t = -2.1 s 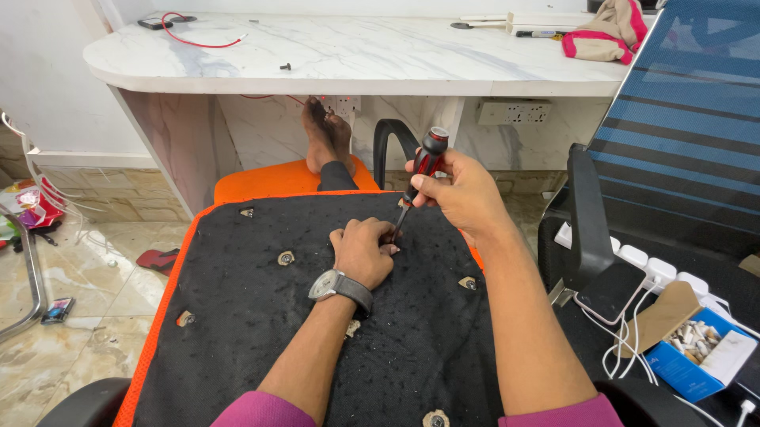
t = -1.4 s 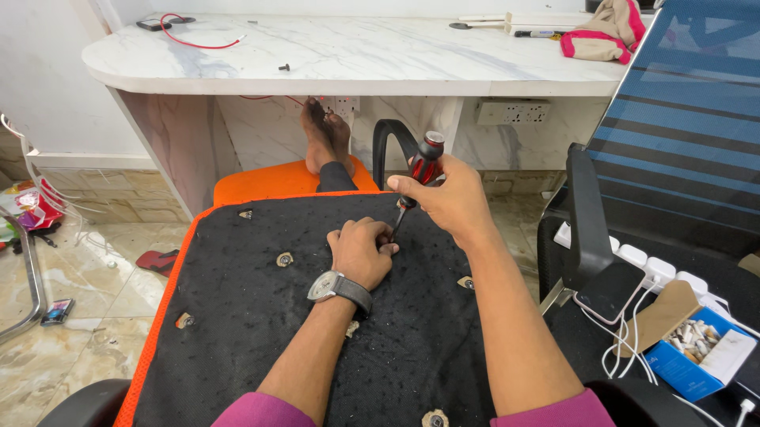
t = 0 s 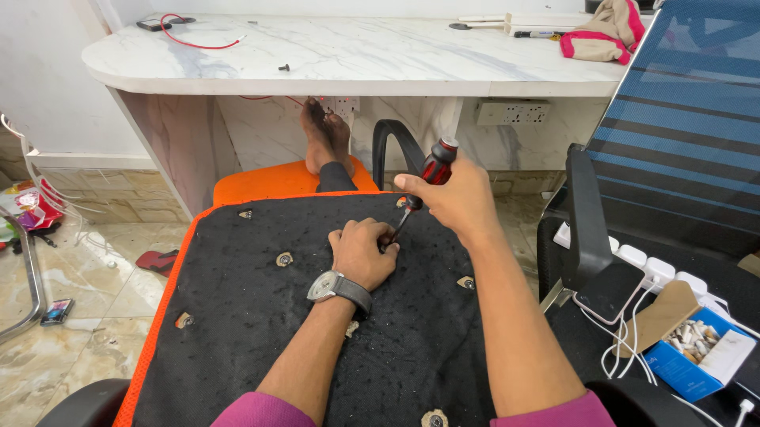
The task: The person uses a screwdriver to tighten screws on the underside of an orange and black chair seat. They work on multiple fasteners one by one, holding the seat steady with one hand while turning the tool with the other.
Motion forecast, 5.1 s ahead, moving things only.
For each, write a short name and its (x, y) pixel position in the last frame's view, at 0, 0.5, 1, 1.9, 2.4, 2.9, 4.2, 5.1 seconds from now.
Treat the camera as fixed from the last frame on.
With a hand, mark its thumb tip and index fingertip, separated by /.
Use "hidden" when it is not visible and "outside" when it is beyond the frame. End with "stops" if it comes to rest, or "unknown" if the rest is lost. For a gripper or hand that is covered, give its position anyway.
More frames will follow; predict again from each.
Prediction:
red and black screwdriver: (423, 187) (419, 186) (414, 185) (425, 184) (422, 184) (419, 186) (414, 179) (407, 178)
left hand: (394, 249)/(393, 241) (394, 250)/(393, 241) (392, 249)/(394, 242) (393, 249)/(393, 243) (394, 247)/(394, 240) (392, 245)/(393, 236) (388, 245)/(395, 222) (384, 245)/(392, 226)
right hand: (401, 183)/(433, 176) (404, 180)/(428, 167) (402, 183)/(420, 170) (423, 172)/(424, 158) (418, 179)/(420, 163) (410, 181)/(420, 156) (408, 171)/(421, 163) (394, 174)/(419, 160)

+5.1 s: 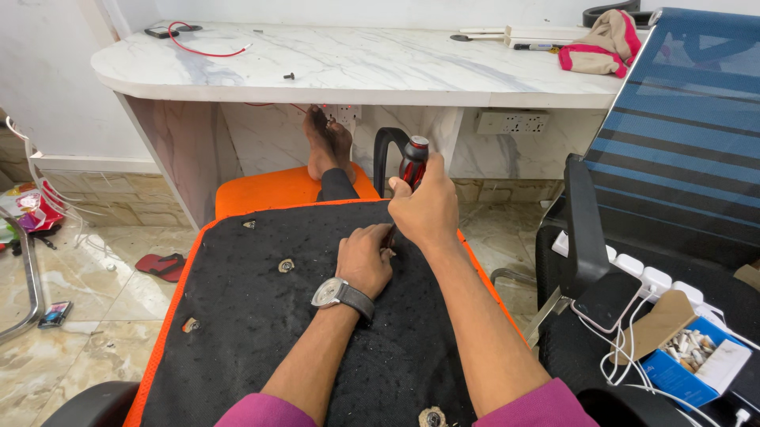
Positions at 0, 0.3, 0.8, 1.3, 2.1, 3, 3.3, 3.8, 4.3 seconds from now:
red and black screwdriver: (407, 185) (402, 190) (409, 186) (403, 185) (400, 187) (403, 183) (442, 213) (465, 243) (488, 192)
orange and black chair seat: (335, 319) (335, 319) (335, 319) (335, 319) (335, 319) (335, 319) (339, 318) (349, 319) (395, 320)
left hand: (384, 251)/(393, 233) (389, 255)/(393, 243) (388, 255)/(392, 244) (384, 256)/(386, 247) (387, 257)/(390, 246) (384, 255)/(385, 244) (315, 253)/(283, 227) (257, 253)/(203, 258) (307, 242)/(252, 247)
right hand: (395, 181)/(420, 168) (392, 186)/(402, 161) (403, 183)/(408, 170) (393, 184)/(412, 174) (393, 184)/(400, 166) (390, 171)/(406, 160) (423, 183)/(438, 196) (444, 212)/(466, 221) (473, 192)/(488, 198)

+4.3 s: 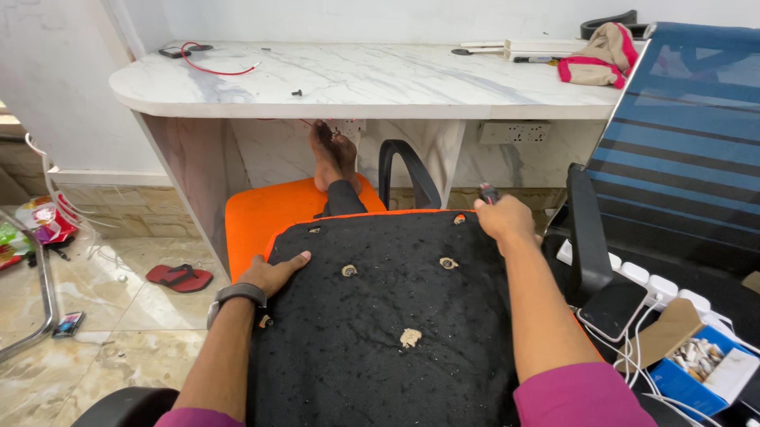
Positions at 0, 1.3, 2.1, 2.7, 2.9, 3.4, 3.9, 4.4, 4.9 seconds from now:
red and black screwdriver: (492, 202) (309, 238) (320, 221) (385, 193) (374, 195) (350, 200) (367, 200) (374, 200) (367, 202)
left hand: (313, 252)/(259, 257) (27, 62)/(24, 54) (103, 88)/(96, 80) (372, 209)/(374, 227) (355, 243)/(358, 237) (350, 275)/(361, 259) (352, 261)/(359, 252) (353, 256)/(361, 247) (362, 268)/(358, 260)
right hand: (477, 201)/(491, 207) (281, 245)/(285, 218) (297, 227)/(302, 210) (378, 176)/(370, 180) (359, 182)/(362, 176) (330, 184)/(339, 182) (351, 185)/(357, 183) (360, 185)/(365, 180) (353, 188)/(357, 187)

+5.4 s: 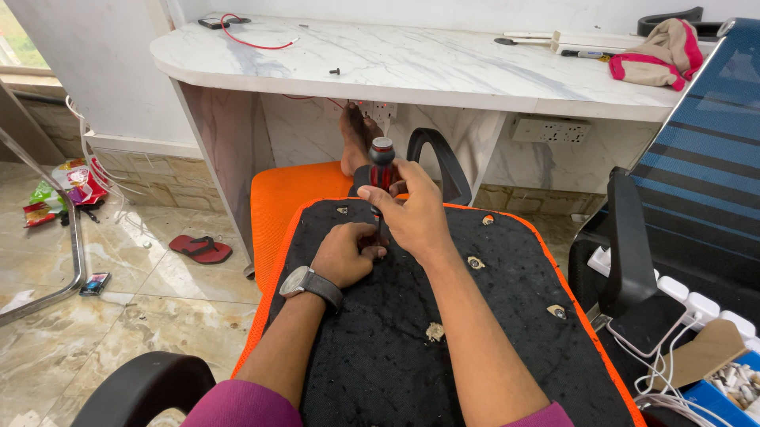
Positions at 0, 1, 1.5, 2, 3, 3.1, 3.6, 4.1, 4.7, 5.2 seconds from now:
red and black screwdriver: (380, 190) (393, 193) (386, 189) (399, 189) (392, 189) (390, 190) (393, 189) (398, 191) (406, 195) (407, 193)
left hand: (379, 250)/(380, 244) (381, 255)/(377, 246) (379, 255)/(371, 249) (380, 242)/(390, 234) (381, 238)/(386, 233) (387, 242)/(379, 240) (394, 243)/(386, 240) stops
right hand: (362, 191)/(379, 173) (367, 195)/(383, 177) (371, 191)/(384, 187) (378, 186)/(399, 187) (374, 190)/(393, 182) (375, 192)/(386, 178) (378, 188)/(393, 171) (380, 186)/(394, 169) (378, 194)/(398, 169) (383, 192)/(400, 176)

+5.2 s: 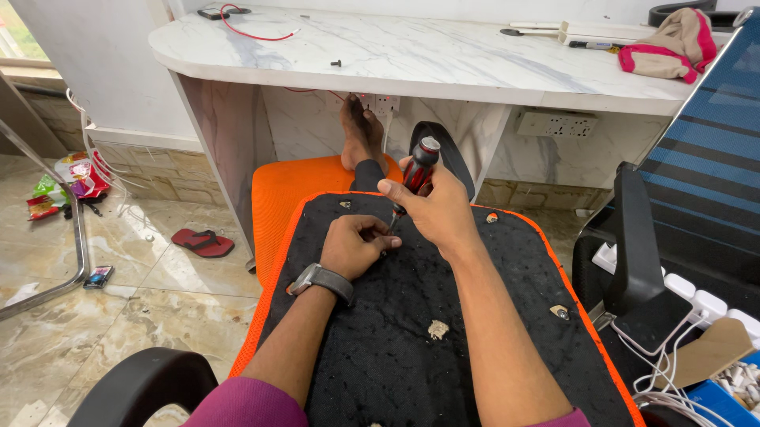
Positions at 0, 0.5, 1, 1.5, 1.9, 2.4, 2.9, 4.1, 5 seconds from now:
red and black screwdriver: (410, 189) (404, 187) (402, 188) (398, 189) (409, 189) (401, 184) (403, 187) (393, 184) (404, 183)
left hand: (395, 243)/(387, 238) (390, 238)/(382, 239) (395, 242)/(386, 239) (393, 243)/(382, 237) (394, 245)/(386, 239) (392, 240)/(386, 235) (395, 247)/(384, 239) (381, 252)/(389, 239) (388, 238)/(389, 231)

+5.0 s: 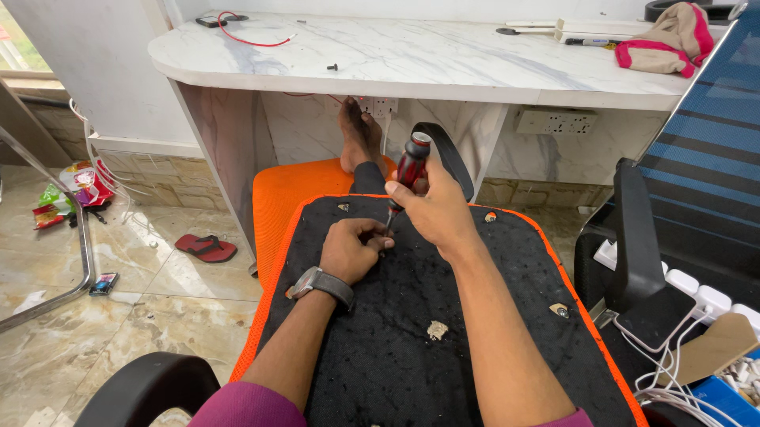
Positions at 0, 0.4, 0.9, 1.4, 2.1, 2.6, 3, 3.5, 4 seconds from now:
right hand: (387, 183)/(398, 162) (387, 188)/(391, 164) (387, 187)/(395, 160) (396, 175)/(393, 156) (384, 175)/(400, 173) (385, 176)/(399, 166) (386, 172)/(397, 165) stops

